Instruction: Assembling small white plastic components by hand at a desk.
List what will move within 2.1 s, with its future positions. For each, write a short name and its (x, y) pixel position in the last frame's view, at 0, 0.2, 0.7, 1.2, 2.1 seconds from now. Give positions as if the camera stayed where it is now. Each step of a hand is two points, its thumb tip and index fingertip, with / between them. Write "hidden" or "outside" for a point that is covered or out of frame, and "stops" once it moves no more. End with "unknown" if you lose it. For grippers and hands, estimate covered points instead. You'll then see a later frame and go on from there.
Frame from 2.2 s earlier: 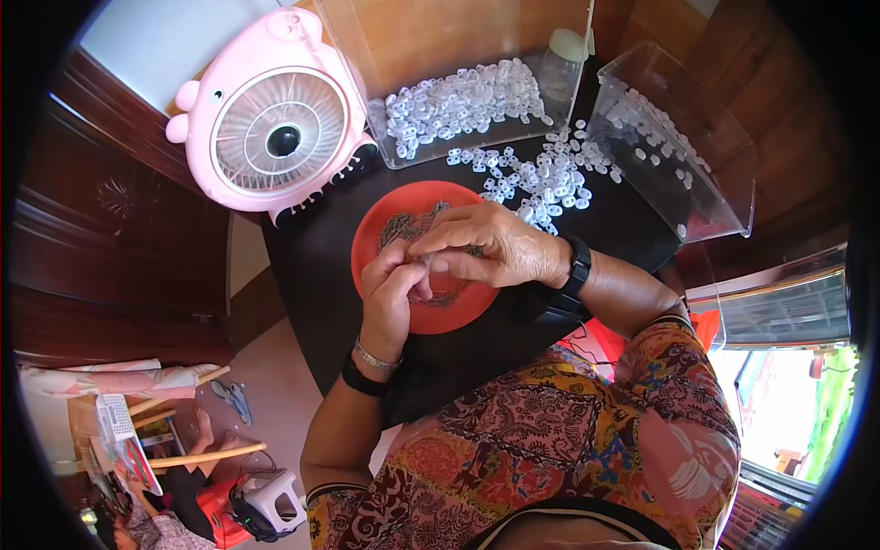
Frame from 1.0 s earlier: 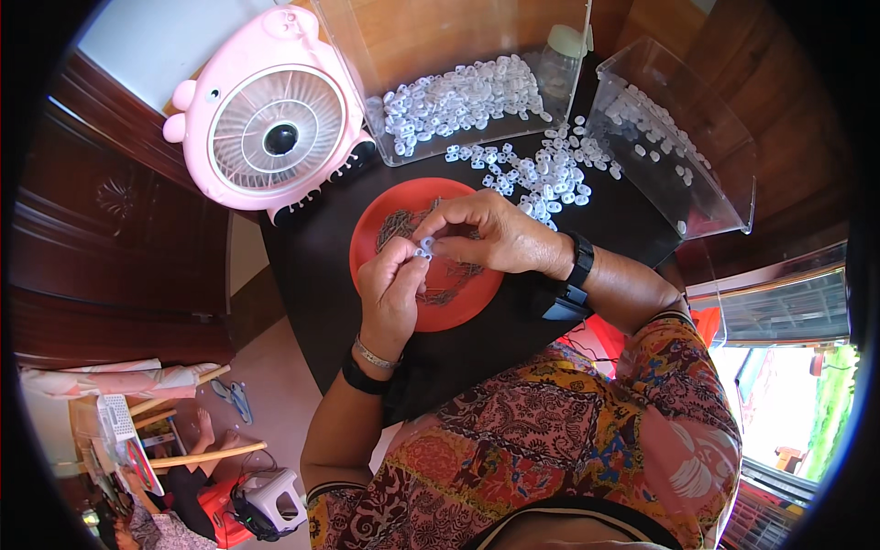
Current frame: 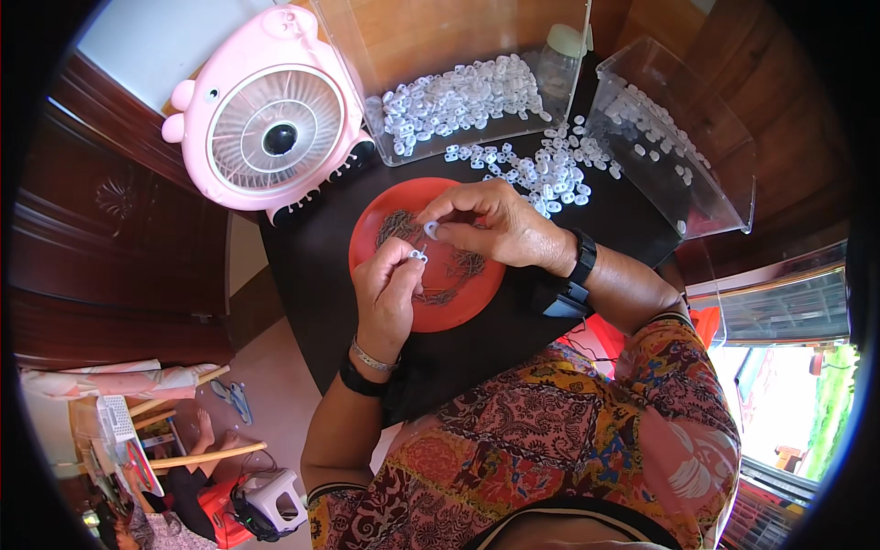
white oval plastic cap: (430, 228) (430, 231) (425, 248) stops
right hand: (442, 239)/(426, 226) (441, 239)/(425, 226) (439, 254)/(418, 246) (440, 244)/(421, 236) (439, 246)/(423, 237)

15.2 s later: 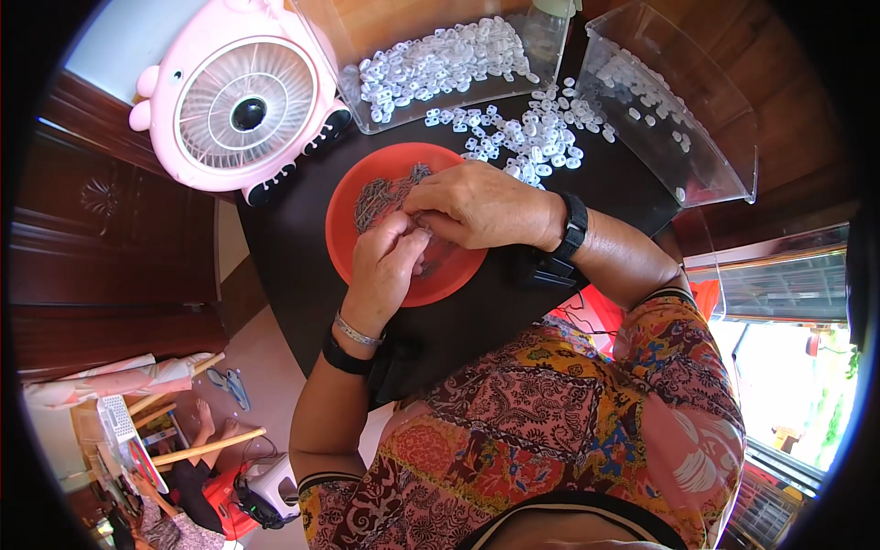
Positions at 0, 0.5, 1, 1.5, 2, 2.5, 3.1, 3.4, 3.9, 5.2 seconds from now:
white plastic two-hole base piece: hidden hidden hidden (443, 248) (443, 248) (443, 248) (429, 235) (421, 229) (408, 217) (392, 215)
white oval plastic cap: hidden hidden hidden (410, 200) (407, 194) (396, 212) (375, 208) (376, 208) (432, 243) (432, 243)
right hand: (428, 220)/(416, 211) (429, 221)/(417, 211) (434, 225)/(423, 221) (425, 202)/(410, 191) (413, 198)/(404, 191) (411, 216)/(406, 207) (444, 248)/(444, 234) (440, 254)/(440, 245) (412, 214)/(405, 210) (412, 229)/(405, 213)

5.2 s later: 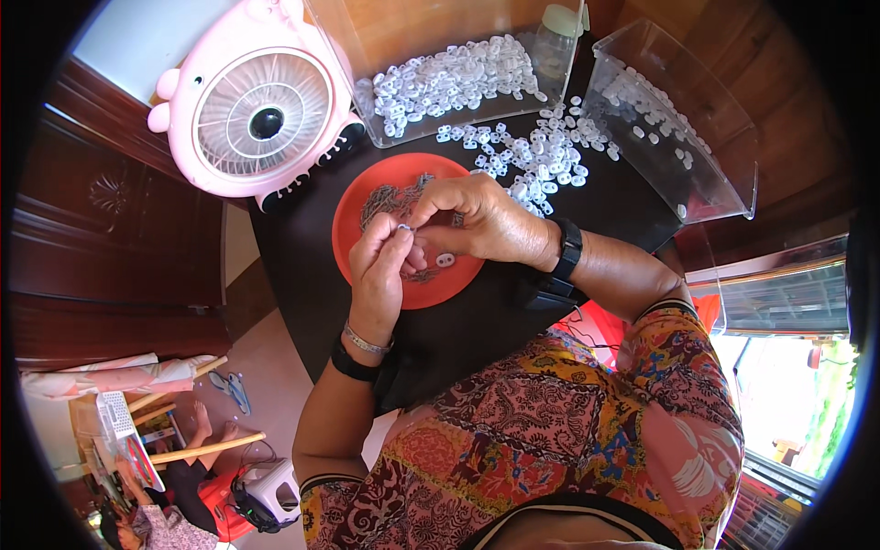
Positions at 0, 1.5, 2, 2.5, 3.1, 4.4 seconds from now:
white oval plastic cap: (444, 258) (415, 210) (414, 213) (412, 214) (409, 225) hidden
right hand: (423, 242)/(416, 226) (424, 213)/(412, 207) (423, 220)/(413, 209) (424, 220)/(413, 210) (423, 232)/(412, 225) (423, 256)/(412, 235)

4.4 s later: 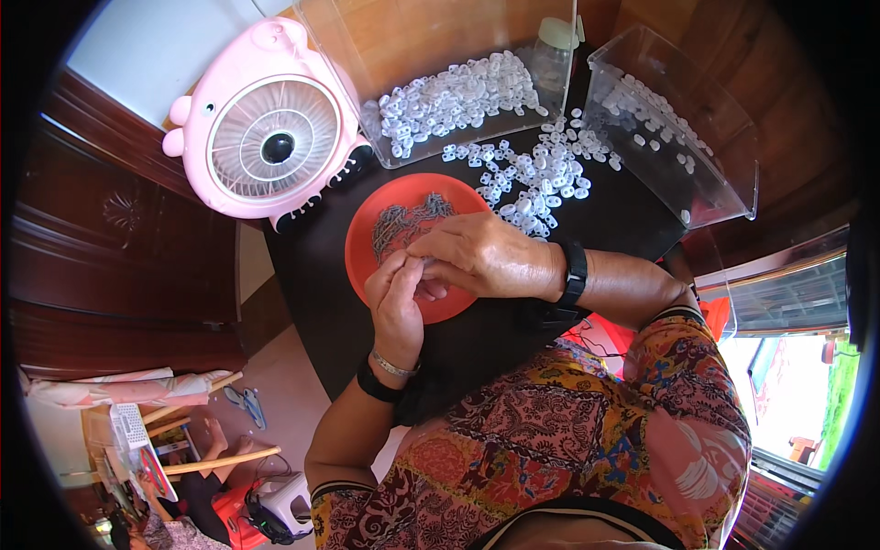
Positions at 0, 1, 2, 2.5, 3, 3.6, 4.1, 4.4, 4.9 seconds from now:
white plastic two-hole base piece: hidden hidden hidden hidden (431, 215) (406, 239) (388, 241) stops
left hand: (410, 255)/(434, 262) (407, 259)/(421, 281) (387, 245)/(410, 255) (393, 242)/(413, 252) (412, 240)/(425, 247) (405, 242)/(417, 255) (385, 240)/(398, 252) stops
right hand: (432, 274)/(421, 254) (430, 283)/(424, 262) (559, 129)/(555, 111) (494, 184)/(495, 178) (433, 205)/(426, 200) (419, 242)/(411, 235) (423, 253)/(405, 240) (434, 263)/(430, 252) (446, 244)/(439, 234)

